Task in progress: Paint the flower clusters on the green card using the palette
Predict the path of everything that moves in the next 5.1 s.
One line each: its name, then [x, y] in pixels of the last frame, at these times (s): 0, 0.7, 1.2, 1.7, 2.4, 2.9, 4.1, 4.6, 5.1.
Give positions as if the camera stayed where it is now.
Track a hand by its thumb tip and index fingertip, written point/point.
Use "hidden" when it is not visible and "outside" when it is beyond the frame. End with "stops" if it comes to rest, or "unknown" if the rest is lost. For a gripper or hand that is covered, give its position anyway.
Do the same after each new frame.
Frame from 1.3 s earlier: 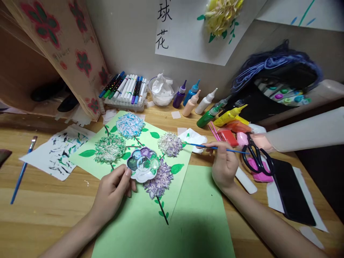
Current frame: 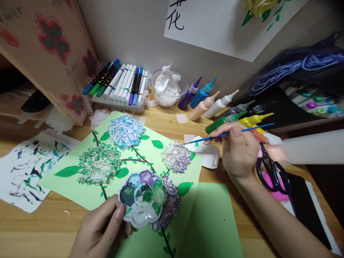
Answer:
flower-shaped paint palette: [142, 199] [140, 195] [139, 195] [136, 200] [137, 200] [134, 192] [140, 201] [138, 202] [138, 199]
thin blue paintbrush: [228, 134] [233, 130] [230, 134] [276, 134] [205, 216] [200, 198] [192, 211] [190, 219] [196, 207]
left hand: [126, 205]/[129, 230] [124, 205]/[126, 226] [124, 205]/[119, 225] [125, 209]/[117, 229] [120, 208]/[118, 224] [120, 205]/[118, 218] [127, 210]/[121, 228] stops
right hand: [230, 128]/[210, 136] [243, 116]/[222, 129] [246, 116]/[221, 132] [317, 115]/[254, 130] [205, 223]/[183, 217] [198, 203]/[178, 200] [186, 212]/[170, 211] [182, 222]/[168, 222] [194, 214]/[173, 206]

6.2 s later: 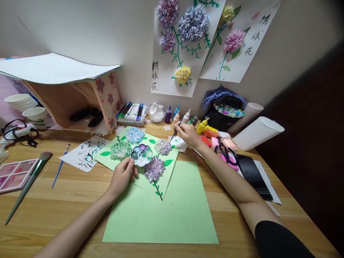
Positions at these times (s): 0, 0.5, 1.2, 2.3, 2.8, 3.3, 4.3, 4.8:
thin blue paintbrush: [176, 132] [176, 131] [179, 128] [162, 150] [164, 140] [167, 142] [165, 141] [174, 131]
right hand: [174, 125]/[175, 133] [173, 126]/[175, 134] [179, 121]/[179, 130] [160, 151]/[154, 154] [168, 134]/[164, 141] [168, 139]/[163, 144] [167, 137]/[164, 143] [177, 122]/[175, 130]

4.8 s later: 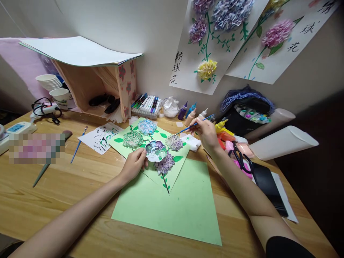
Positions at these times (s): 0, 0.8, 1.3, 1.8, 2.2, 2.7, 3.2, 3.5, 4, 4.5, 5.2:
thin blue paintbrush: [191, 127] [178, 140] [179, 136] [179, 135] [180, 143] [183, 155] [178, 160] [177, 163] [176, 166] [180, 163] [179, 156]
right hand: [196, 118]/[192, 126] [178, 137]/[173, 144] [180, 130]/[178, 137] [185, 126]/[183, 134] [179, 141]/[174, 146] [179, 155]/[172, 157] [173, 160]/[166, 160] [172, 166]/[168, 166] [174, 168]/[168, 165] [177, 165]/[171, 161] [177, 156]/[170, 155]

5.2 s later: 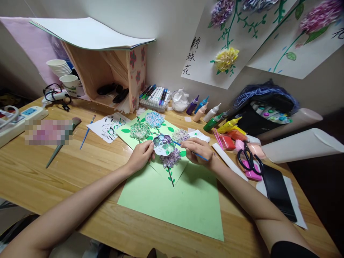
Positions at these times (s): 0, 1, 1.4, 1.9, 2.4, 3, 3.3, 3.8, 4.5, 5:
thin blue paintbrush: [189, 150] [187, 158] [222, 135] [214, 139] [213, 138] [216, 137] [215, 136] [217, 137] [213, 137] [214, 136]
right hand: [186, 150]/[179, 148] [182, 156]/[178, 156] [230, 130]/[217, 134] [217, 136]/[208, 139] [218, 134]/[209, 137] [222, 133]/[211, 137] [220, 133]/[210, 137] [224, 134]/[213, 137] [217, 134]/[207, 137] [223, 133]/[210, 136]

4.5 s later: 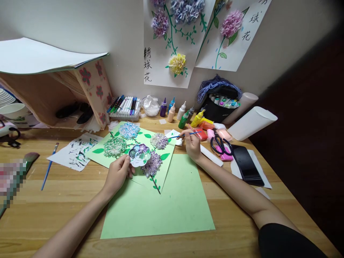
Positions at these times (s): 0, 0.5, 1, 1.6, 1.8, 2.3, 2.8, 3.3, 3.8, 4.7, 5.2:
thin blue paintbrush: [184, 135] [184, 134] [182, 131] [187, 129] [178, 133] [172, 132] [155, 140] [152, 147] [153, 139] [155, 145] [153, 144]
right hand: [186, 132]/[179, 137] [191, 130]/[182, 136] [186, 128]/[181, 131] [190, 126]/[183, 132] [178, 132]/[173, 136] [172, 132]/[169, 137] [152, 138]/[149, 145] [148, 146]/[145, 153] [154, 130]/[152, 140] [154, 142]/[150, 149] [151, 145]/[149, 150]

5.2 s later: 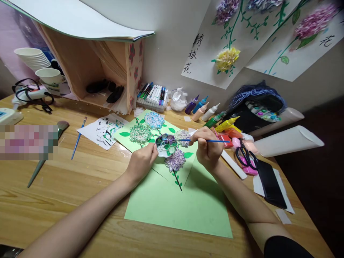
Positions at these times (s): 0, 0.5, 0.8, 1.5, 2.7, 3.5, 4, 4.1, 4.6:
thin blue paintbrush: [200, 140] [203, 141] [204, 138] [202, 129] [203, 123] [202, 124] [201, 123] [200, 124] [205, 123]
right hand: [200, 140]/[191, 145] [202, 139]/[192, 144] [203, 136]/[193, 142] [208, 121]/[198, 130] [204, 119]/[199, 127] [199, 122]/[195, 128] [199, 122]/[195, 127] [199, 122]/[195, 128] [204, 120]/[198, 126]

